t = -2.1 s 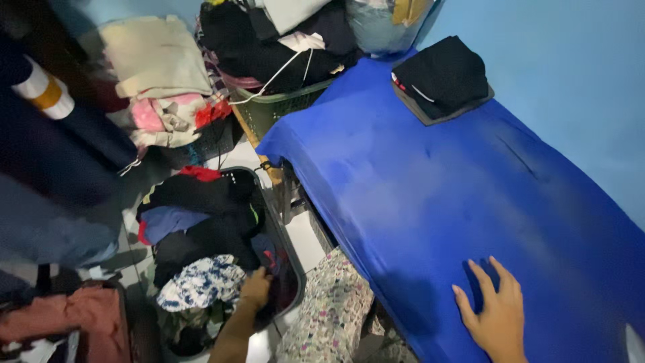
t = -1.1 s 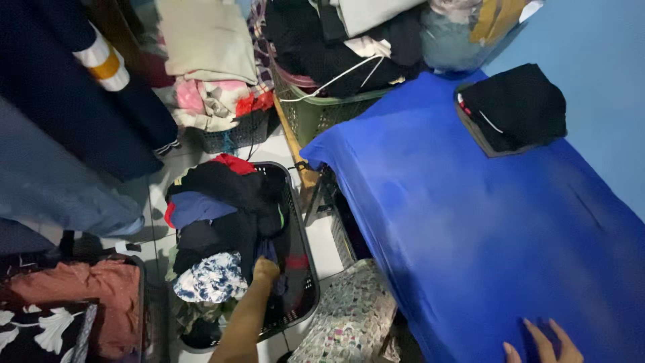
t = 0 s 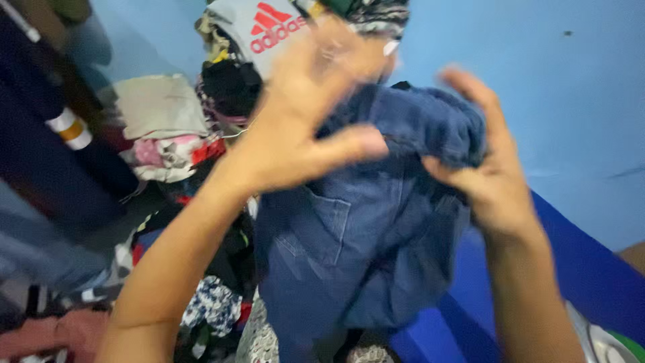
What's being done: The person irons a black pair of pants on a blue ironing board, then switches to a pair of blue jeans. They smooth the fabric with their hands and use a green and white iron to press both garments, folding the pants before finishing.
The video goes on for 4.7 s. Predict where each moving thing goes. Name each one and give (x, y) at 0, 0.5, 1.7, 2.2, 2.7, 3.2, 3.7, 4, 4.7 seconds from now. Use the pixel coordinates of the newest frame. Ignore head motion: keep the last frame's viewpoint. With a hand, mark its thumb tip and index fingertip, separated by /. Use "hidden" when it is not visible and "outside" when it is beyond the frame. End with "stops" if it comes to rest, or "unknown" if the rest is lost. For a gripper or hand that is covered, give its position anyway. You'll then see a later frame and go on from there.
blue denim jeans: (363, 227) (459, 254) (478, 281) (449, 274) (449, 274) (409, 294) (398, 275) (437, 217) (391, 245)
left hand: (374, 138)/(356, 56) (387, 178)/(400, 109) (396, 357)/(395, 343) (387, 338)/(399, 327) (384, 335)/(393, 327) (358, 332)/(352, 301) (338, 313)/(325, 282) (345, 153)/(347, 151) (320, 220)/(308, 213)
right hand: (423, 164)/(453, 79) (604, 256)/(559, 205) outside outside/(459, 362) outside (510, 312)/(519, 306) (519, 274)/(548, 263) (638, 208)/(630, 195) outside

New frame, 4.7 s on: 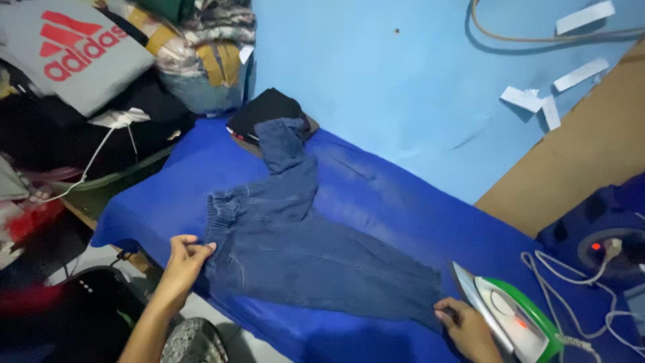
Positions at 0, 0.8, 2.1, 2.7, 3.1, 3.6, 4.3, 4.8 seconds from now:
blue denim jeans: (297, 247) (307, 253) (278, 239) (273, 225) (270, 236) (281, 245) (273, 239) (275, 249)
green and white iron: (512, 318) (512, 318) (243, 309) (131, 230) (121, 233) (318, 258) (160, 256) (172, 286)
left hand: (213, 245)/(198, 241) (270, 260)/(270, 234) (210, 247)/(201, 247) (213, 252)/(206, 249) (230, 223)/(209, 221) (226, 217)/(207, 210) (208, 256)/(192, 250) (205, 256)/(192, 251)
right hand: (438, 312)/(440, 307) (437, 293)/(440, 288) (319, 294)/(327, 271) (257, 244)/(269, 228) (252, 244)/(266, 231) (360, 267)/(369, 249) (280, 265)/(289, 253) (272, 292)/(279, 271)

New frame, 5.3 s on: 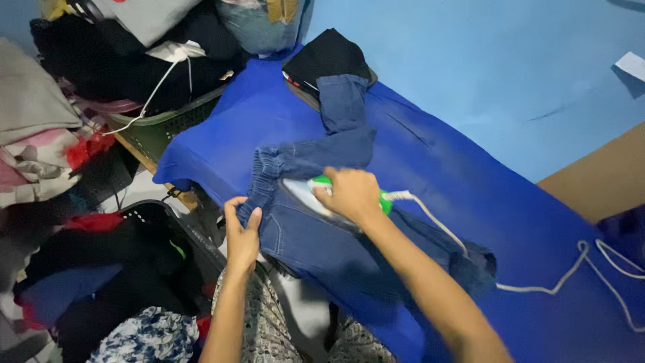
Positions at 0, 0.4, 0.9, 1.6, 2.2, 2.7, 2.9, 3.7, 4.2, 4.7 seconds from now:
blue denim jeans: (328, 222) (329, 220) (335, 220) (327, 201) (326, 201) (325, 206) (326, 209) (326, 209) (326, 209) (321, 206)
green and white iron: (331, 202) (339, 200) (456, 261) (343, 208) (330, 210) (364, 208) (360, 240) (426, 269) (499, 219) (533, 232)
left hand: (259, 212)/(247, 202) (263, 211)/(245, 195) (332, 214)/(320, 186) (265, 178)/(244, 174) (268, 177)/(257, 175) (266, 179)/(249, 171) (270, 178)/(254, 158) (346, 228)/(335, 197) (340, 230)/(331, 201) (454, 248)/(451, 237)
right hand: (312, 192)/(326, 178) (322, 190)/(335, 176) (438, 240)/(455, 233) (325, 206)/(334, 191) (310, 204)/(322, 191) (345, 201)/(359, 189) (345, 243)/(352, 227) (412, 271)/(419, 251) (481, 210)/(489, 193) (480, 305)/(480, 305)

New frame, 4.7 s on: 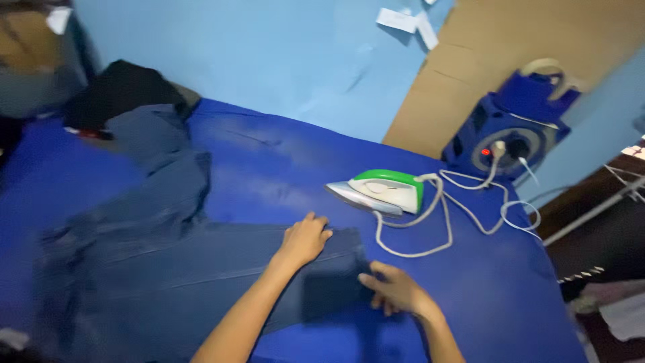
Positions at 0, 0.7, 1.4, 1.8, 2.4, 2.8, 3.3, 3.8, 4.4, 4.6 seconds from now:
blue denim jeans: (181, 257) (177, 248) (193, 252) (193, 252) (193, 252) (193, 252) (193, 252) (193, 252) (196, 253) (204, 255)
green and white iron: (379, 193) (379, 193) (373, 186) (369, 184) (344, 274) (342, 267) (320, 244) (310, 270) (136, 335) (113, 314)
left hand: (328, 236)/(324, 226) (357, 230)/(353, 220) (360, 287)/(352, 252) (236, 292)/(237, 267) (265, 262)/(246, 234) (273, 275)/(252, 244) (266, 273)/(246, 241) (230, 269)/(229, 245) (117, 327)/(81, 332) (118, 331)/(89, 333)
right hand: (362, 278)/(364, 277) (369, 287)/(388, 284) (358, 182)/(362, 163) (350, 176)/(358, 162) (327, 272)/(333, 240) (333, 265)/(343, 242) (314, 236)/(323, 218) (314, 264)/(323, 243) (183, 306)/(191, 278) (164, 286)/(175, 256)

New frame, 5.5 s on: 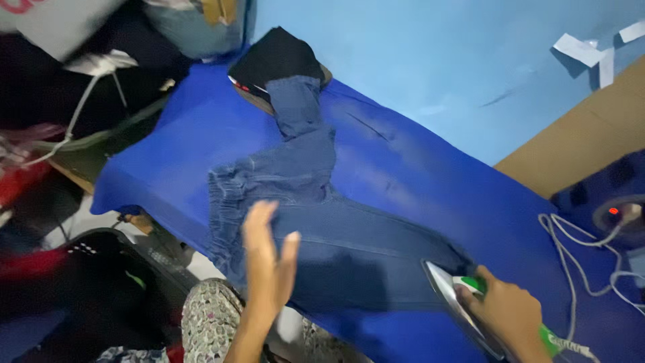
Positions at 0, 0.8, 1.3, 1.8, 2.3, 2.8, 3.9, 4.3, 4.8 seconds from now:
blue denim jeans: (307, 222) (307, 222) (307, 222) (299, 226) (264, 225) (302, 242) (318, 247) stops
green and white iron: (482, 311) (463, 298) (507, 255) (544, 266) stops
left hand: (291, 238)/(270, 211) (348, 253)/(323, 216) (341, 254)/(322, 218) (232, 189)/(195, 191) (209, 236)/(181, 227) (94, 128)/(80, 97) (274, 146)/(261, 146) (280, 150)/(266, 145) (317, 285)/(335, 265)
right hand: (455, 286)/(474, 272) (428, 306)/(432, 278) (465, 227)/(480, 219) (432, 191)/(446, 173) (297, 164)/(296, 149) (567, 259)/(569, 250) (448, 274)/(461, 268) (457, 256)/(467, 247) (448, 311)/(452, 298)

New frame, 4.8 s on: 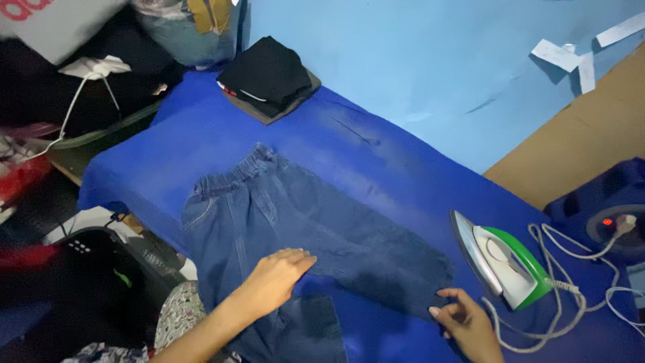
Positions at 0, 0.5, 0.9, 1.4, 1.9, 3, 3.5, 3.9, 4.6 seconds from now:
blue denim jeans: (297, 242) (300, 243) (303, 248) (299, 243) (303, 237) (294, 205) (286, 234) (288, 250) (301, 250)
green and white iron: (502, 262) (502, 262) (489, 260) (382, 272) (272, 181) (277, 218) (260, 218) (289, 180) (314, 168)
left hand: (296, 278)/(314, 259) (284, 280)/(296, 267) (294, 278)/(297, 274) (264, 160)/(238, 141) (270, 152)/(257, 149) (270, 143)/(261, 147) (262, 148)/(251, 152) (252, 152)/(240, 157) (248, 152)/(240, 161)
right hand: (434, 312)/(439, 300) (446, 318)/(448, 314) (486, 232)/(498, 223) (401, 240)/(413, 227) (299, 182)/(314, 173) (337, 205)/(352, 191) (305, 221)/(316, 209) (288, 182)/(302, 174) (321, 183)/(335, 180)

